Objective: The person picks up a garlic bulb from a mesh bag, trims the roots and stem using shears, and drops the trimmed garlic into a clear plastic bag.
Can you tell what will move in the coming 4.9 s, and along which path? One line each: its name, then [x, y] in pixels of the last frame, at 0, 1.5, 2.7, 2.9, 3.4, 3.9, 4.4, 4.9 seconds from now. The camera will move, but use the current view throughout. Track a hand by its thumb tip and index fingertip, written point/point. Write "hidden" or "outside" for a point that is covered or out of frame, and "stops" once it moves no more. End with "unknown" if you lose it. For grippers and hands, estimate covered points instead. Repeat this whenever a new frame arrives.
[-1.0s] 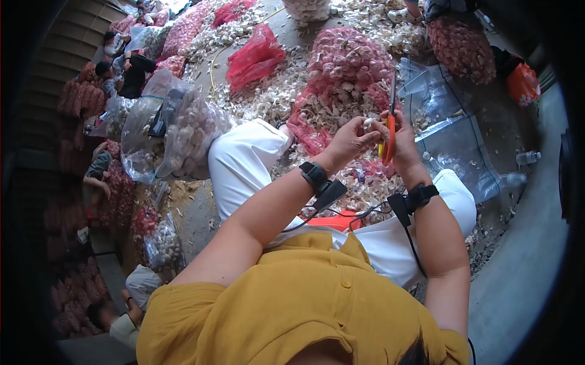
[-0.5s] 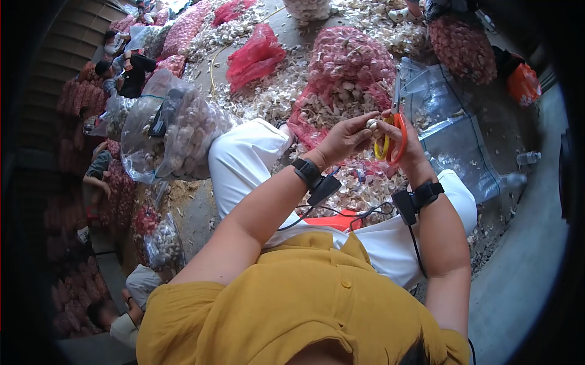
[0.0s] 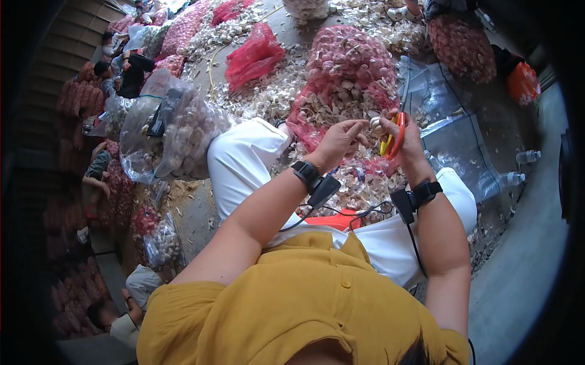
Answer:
orange and yellow handled shears: [399, 122] [397, 120] [394, 121] [396, 120] [401, 121] [403, 120] [380, 128] [383, 121]
small white garlic bulb: [376, 122] [375, 122] [370, 126] [369, 128] [354, 138] [357, 136] [363, 132] hidden
left hand: [362, 126]/[369, 124] [361, 126]/[365, 132] [367, 127]/[370, 130] [361, 122]/[372, 134] [357, 116]/[367, 126] [348, 109]/[370, 117] [352, 106]/[372, 116] [365, 102]/[378, 110]
right hand: [384, 118]/[390, 112] [381, 121]/[386, 111] [378, 122]/[385, 114] [377, 123]/[383, 113] [387, 116]/[391, 114] [384, 121]/[395, 111] [369, 131]/[377, 116] [370, 127]/[377, 115]

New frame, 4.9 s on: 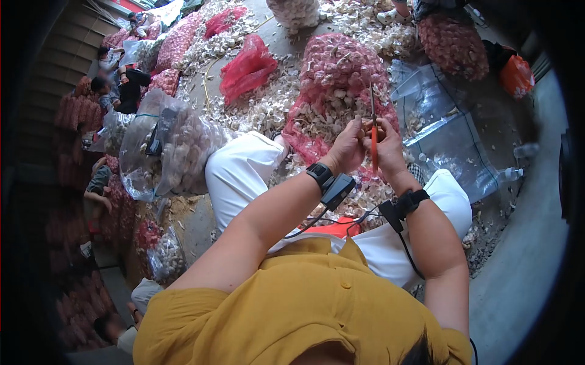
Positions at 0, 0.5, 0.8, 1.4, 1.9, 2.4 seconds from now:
orange and yellow handled shears: [374, 130] [378, 125] [380, 124] [384, 123] [384, 123] [366, 134]
left hand: [356, 113]/[369, 119] [362, 114]/[369, 118] [359, 111]/[372, 118] [351, 130]/[350, 128] [348, 132]/[349, 133] [351, 132]/[358, 124]
right hand: [361, 138]/[368, 125] [364, 130]/[371, 119] [367, 126]/[374, 119] [368, 127]/[377, 117] [367, 129]/[376, 118] [359, 139]/[366, 125]

